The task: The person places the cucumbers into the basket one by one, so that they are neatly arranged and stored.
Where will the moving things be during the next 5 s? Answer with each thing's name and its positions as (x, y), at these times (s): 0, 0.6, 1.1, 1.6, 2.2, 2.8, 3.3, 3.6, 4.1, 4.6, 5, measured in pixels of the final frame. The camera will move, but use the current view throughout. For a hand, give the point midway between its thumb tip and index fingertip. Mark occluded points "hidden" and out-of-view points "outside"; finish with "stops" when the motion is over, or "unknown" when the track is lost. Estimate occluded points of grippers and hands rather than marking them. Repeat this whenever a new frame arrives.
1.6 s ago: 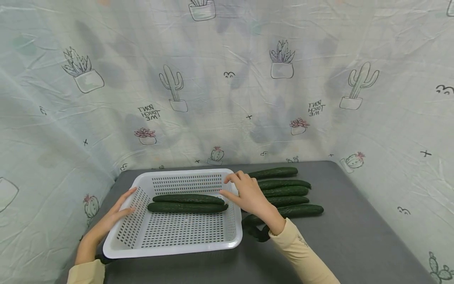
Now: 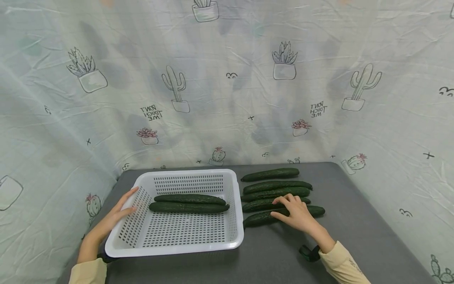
long dark green cucumber: (284, 214) (284, 214) (283, 214) (284, 214) (284, 215) (286, 212) (290, 205) (291, 199) (287, 195) (277, 191) (267, 190)
right hand: (270, 211) (278, 215) (277, 216) (276, 217) (277, 218) (277, 216) (282, 206) (283, 200) (277, 195) (267, 193) (257, 192)

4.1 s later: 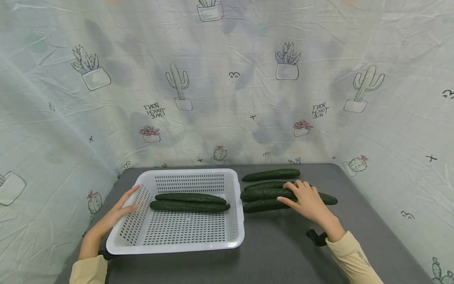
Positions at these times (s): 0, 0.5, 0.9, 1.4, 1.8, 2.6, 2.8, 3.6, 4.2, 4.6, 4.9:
long dark green cucumber: (289, 195) (279, 191) (270, 190) (259, 189) (247, 189) (223, 190) (217, 190) (196, 195) (191, 198) (187, 199) (186, 201)
right hand: (278, 196) (268, 193) (258, 191) (246, 191) (236, 191) (212, 190) (206, 190) (187, 193) (181, 196) (177, 197) (177, 198)

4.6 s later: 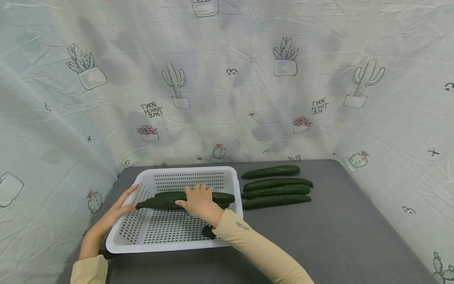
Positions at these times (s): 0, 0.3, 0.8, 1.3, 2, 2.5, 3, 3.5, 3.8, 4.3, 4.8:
right hand: (176, 196) (176, 197) (179, 198) (178, 203) (177, 207) (178, 209) (179, 209) (178, 209) (179, 205) (187, 195) (200, 188)

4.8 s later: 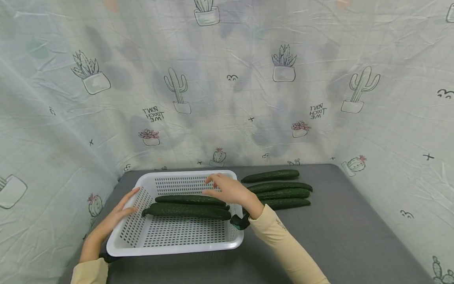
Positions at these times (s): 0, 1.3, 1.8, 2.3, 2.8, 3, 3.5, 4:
right hand: (200, 190) (248, 194) (265, 203) (270, 206) stops

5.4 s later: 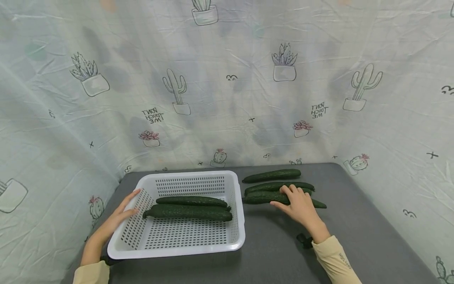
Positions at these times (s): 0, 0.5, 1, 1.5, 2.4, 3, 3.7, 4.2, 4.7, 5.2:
dark green cucumber: (284, 198) (287, 194) (281, 189) (271, 190) (242, 196) (218, 204) (193, 203) (193, 200) (191, 206) (190, 210)
right hand: (274, 201) (276, 196) (268, 192) (257, 193) (227, 198) (203, 206) (181, 202) (181, 197) (178, 201) (178, 207)

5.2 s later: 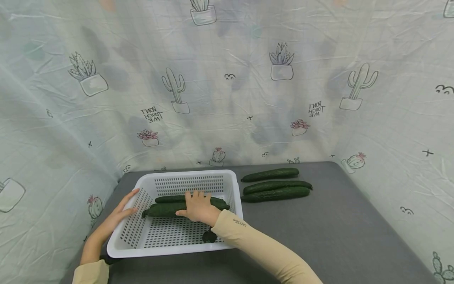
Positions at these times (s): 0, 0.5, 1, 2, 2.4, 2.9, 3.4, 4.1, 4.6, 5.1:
dark green cucumber: (189, 208) (188, 211) (189, 213) (189, 225) stops
right hand: (177, 206) (175, 213) (175, 215) (177, 217) (178, 211) (185, 203) (197, 193) (225, 183) (245, 185) (263, 193)

